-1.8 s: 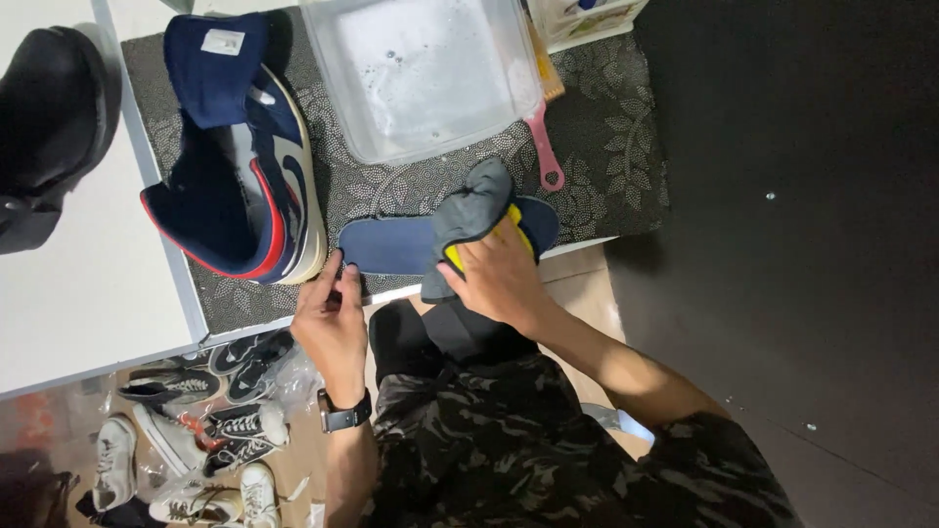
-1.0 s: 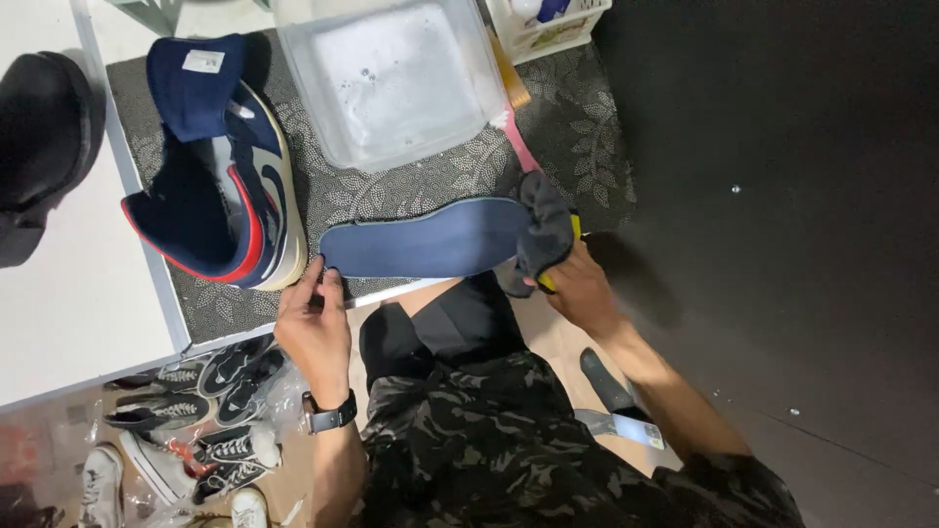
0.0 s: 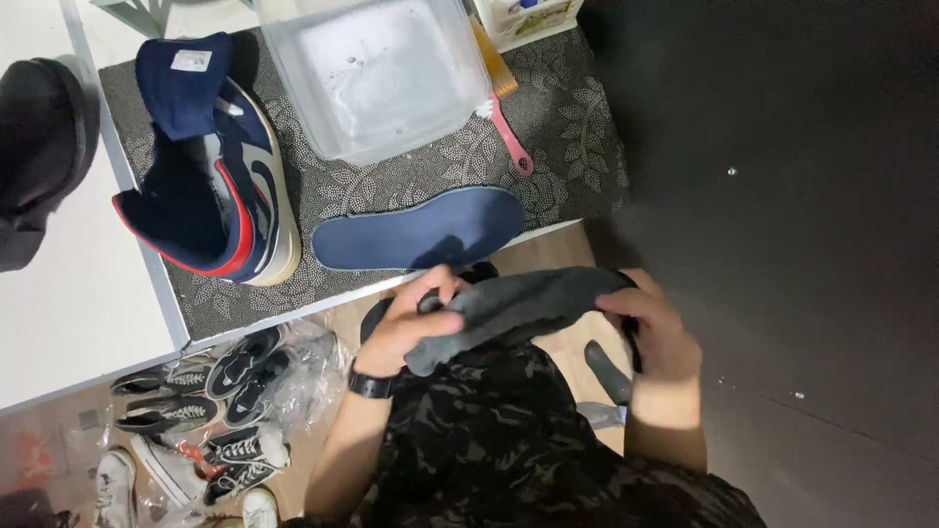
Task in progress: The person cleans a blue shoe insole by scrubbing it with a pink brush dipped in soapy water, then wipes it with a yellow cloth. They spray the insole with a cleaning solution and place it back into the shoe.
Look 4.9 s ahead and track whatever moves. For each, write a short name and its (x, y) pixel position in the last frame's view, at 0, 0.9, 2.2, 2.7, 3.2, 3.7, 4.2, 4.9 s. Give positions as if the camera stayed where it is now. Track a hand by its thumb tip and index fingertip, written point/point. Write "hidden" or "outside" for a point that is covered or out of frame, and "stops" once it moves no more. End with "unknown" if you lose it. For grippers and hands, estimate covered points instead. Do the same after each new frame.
yellow and gray cloth: (521, 311) (526, 289) (492, 213) (486, 202) (409, 226) (389, 228) (387, 232) (427, 232)
left hand: (462, 319)/(442, 299) (560, 343)/(562, 321) (370, 301)/(374, 286) (351, 272)/(311, 245) (348, 269)/(288, 255) (331, 273)/(277, 263) (332, 277)/(287, 275) (329, 271)/(314, 265)
right hand: (588, 397)/(606, 299) (572, 340)/(565, 349) (471, 220)/(473, 200) (456, 220)/(469, 184) (363, 256)/(368, 212) (335, 271)/(303, 227) (350, 285)/(306, 261) (403, 280)/(366, 261)

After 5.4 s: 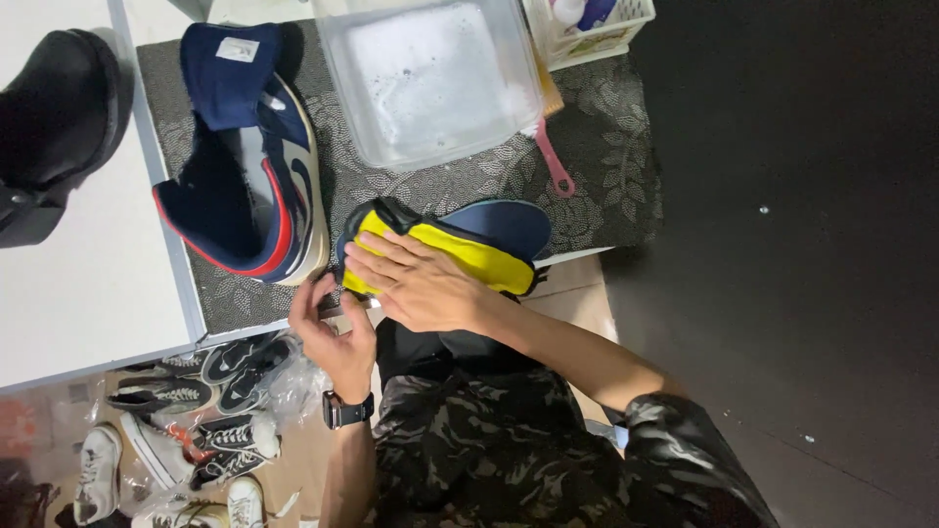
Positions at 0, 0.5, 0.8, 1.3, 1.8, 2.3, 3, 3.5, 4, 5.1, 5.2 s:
blue shoe insole: (475, 226) (475, 226) (475, 226) (475, 226) (475, 226) (453, 256) (461, 277) (452, 241) stops
yellow and gray cloth: (433, 252) (428, 251) (438, 245) (515, 230) (576, 247) (680, 343) (632, 354) (543, 263) (499, 203) (366, 224) (367, 228)
left hand: (344, 292)/(305, 284) (342, 285)/(330, 270) (357, 278)/(338, 262) (364, 276)/(348, 260) (365, 277)/(352, 262) (496, 253)/(474, 207) (422, 276)/(397, 252) (379, 283)/(386, 281) (361, 265)/(354, 253) (371, 272)/(360, 268) (369, 273)/(359, 273)
right hand: (374, 293)/(343, 262) (365, 290)/(331, 254) (390, 286)/(364, 244) (473, 253)/(465, 212) (561, 269)/(552, 236) (784, 325)/(738, 315) (617, 356)/(618, 338) (576, 288)/(563, 265) (488, 227)/(515, 206) (398, 266)/(348, 240) (404, 269)/(354, 245)

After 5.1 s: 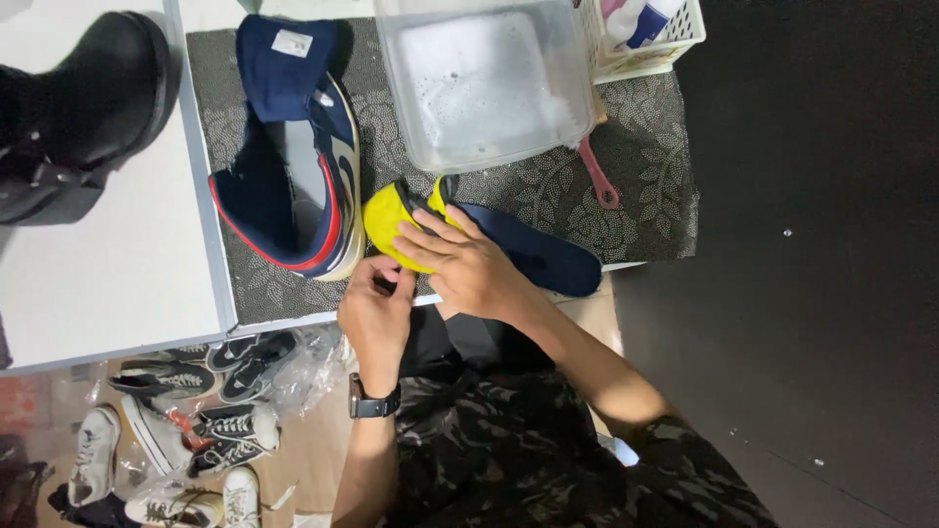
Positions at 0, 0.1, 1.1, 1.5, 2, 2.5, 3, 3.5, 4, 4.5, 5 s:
yellow and gray cloth: (408, 224) (409, 228) (501, 239) (484, 232) (408, 219) (431, 242) (452, 248) (418, 223) (510, 221) (501, 220) (407, 219)
left hand: (407, 272)/(397, 268) (406, 273)/(395, 273) (409, 270)/(390, 245) (406, 262)/(393, 242) (404, 264)/(398, 270) (403, 276)/(385, 253) (385, 278)/(387, 251) (408, 262)/(388, 247) (408, 261)/(397, 235) (405, 257)/(396, 243) (401, 258)/(397, 258)
right hand: (435, 268)/(391, 240) (441, 271)/(396, 245) (456, 292)/(475, 255) (475, 246)/(468, 222) (418, 252)/(389, 231) (443, 259)/(421, 257) (465, 262)/(439, 259) (416, 242)/(400, 229) (513, 243)/(505, 216) (493, 245)/(486, 220) (423, 246)/(388, 241)

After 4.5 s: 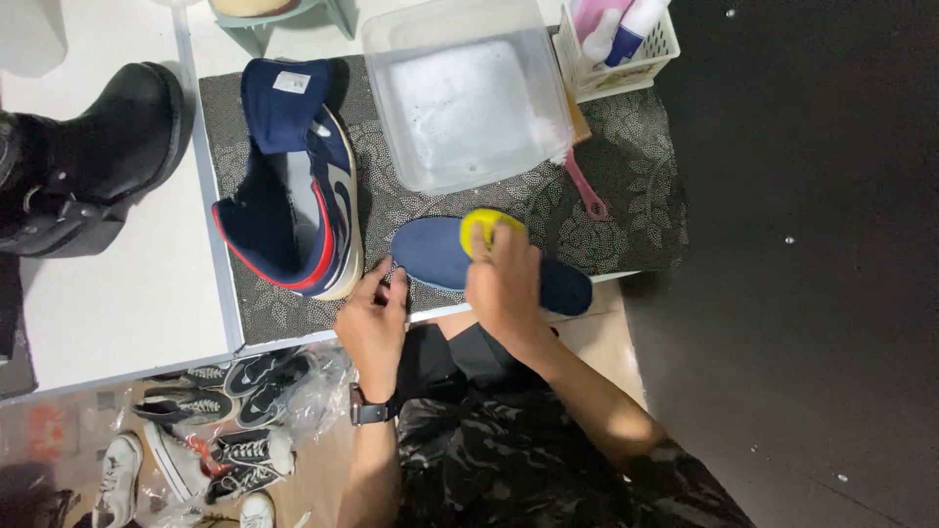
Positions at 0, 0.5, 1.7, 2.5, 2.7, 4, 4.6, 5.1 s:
blue shoe insole: (472, 260) (472, 260) (472, 260) (472, 260) (472, 260) (509, 260) (502, 263) (510, 270)
yellow and gray cloth: (490, 233) (395, 235) (419, 245) (592, 296) (506, 263) (427, 234) (568, 260) (626, 281)
right hand: (483, 258)/(475, 234) (417, 262)/(384, 258) (450, 259)/(421, 260) (610, 300)/(598, 313) (536, 274)/(494, 272) (394, 250)/(408, 222) (551, 253)/(562, 239) (617, 264)/(629, 262)

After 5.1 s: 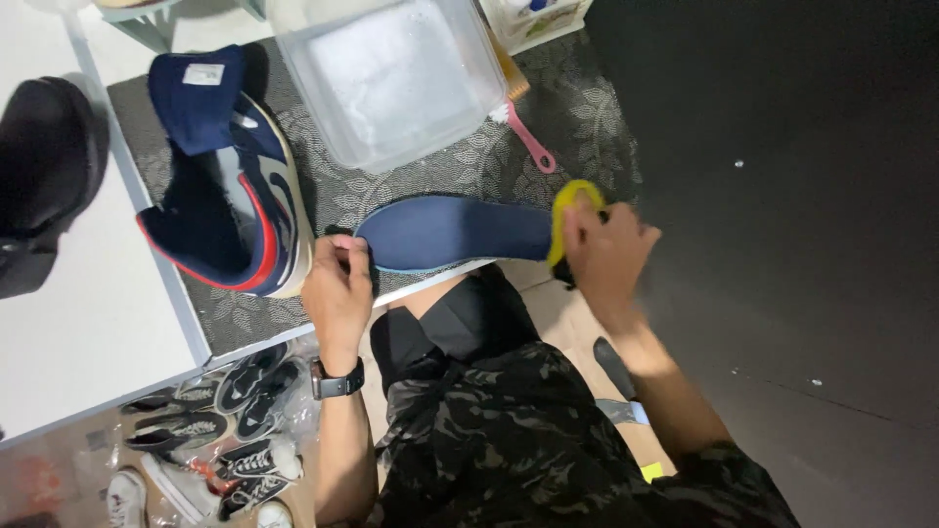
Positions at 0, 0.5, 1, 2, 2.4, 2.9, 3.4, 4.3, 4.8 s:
blue shoe insole: (464, 232) (446, 240) (417, 290) (444, 216) stops
yellow and gray cloth: (574, 220) (650, 126) (608, 145) stops
small white spray bottle: outside outside outside outside outside outside (562, 20) (518, 266) (579, 251)
left hand: (353, 239)/(354, 247) (337, 269)/(339, 272) (334, 276)/(334, 276) (345, 261)/(329, 260) (348, 278)/(356, 309) (348, 280)/(360, 286) (354, 283)/(364, 287) (525, 230)/(496, 240) (551, 13)/outside
right hand: (573, 210)/(584, 207) (651, 107)/(674, 107) (505, 365)/(469, 269) (565, 142)/(564, 139) outside outside outside (495, 297)/(493, 282) (574, 248)/(555, 226)

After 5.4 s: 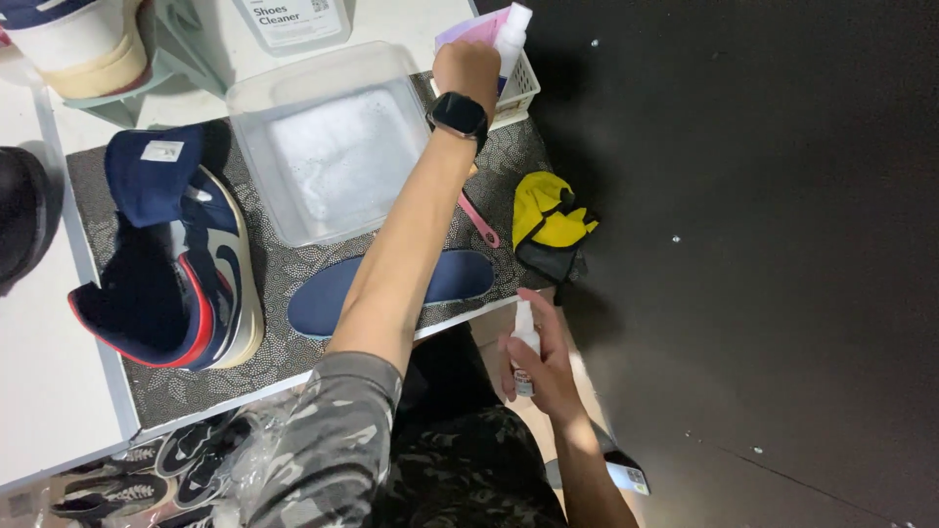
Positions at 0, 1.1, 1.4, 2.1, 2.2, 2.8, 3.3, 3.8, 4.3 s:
small white spray bottle: (524, 345) (489, 334) (423, 332) (390, 319) (427, 309) (469, 304) (429, 309) (512, 148) (504, 142)
left hand: (469, 65)/(475, 89) (280, 353)/(281, 343) (233, 375)/(254, 371) (227, 383)/(252, 374) (229, 382)/(255, 375) (231, 379)/(257, 374) (246, 371)/(259, 372) (306, 341)/(282, 324) (292, 339)/(289, 334)
right hand: (510, 341)/(515, 293) (465, 344)/(483, 281) (412, 344)/(404, 289) (393, 332)/(375, 276) (419, 322)/(414, 269) (462, 314)/(461, 264) (406, 321)/(429, 253) (505, 154)/(544, 94) (543, 177)/(551, 143)

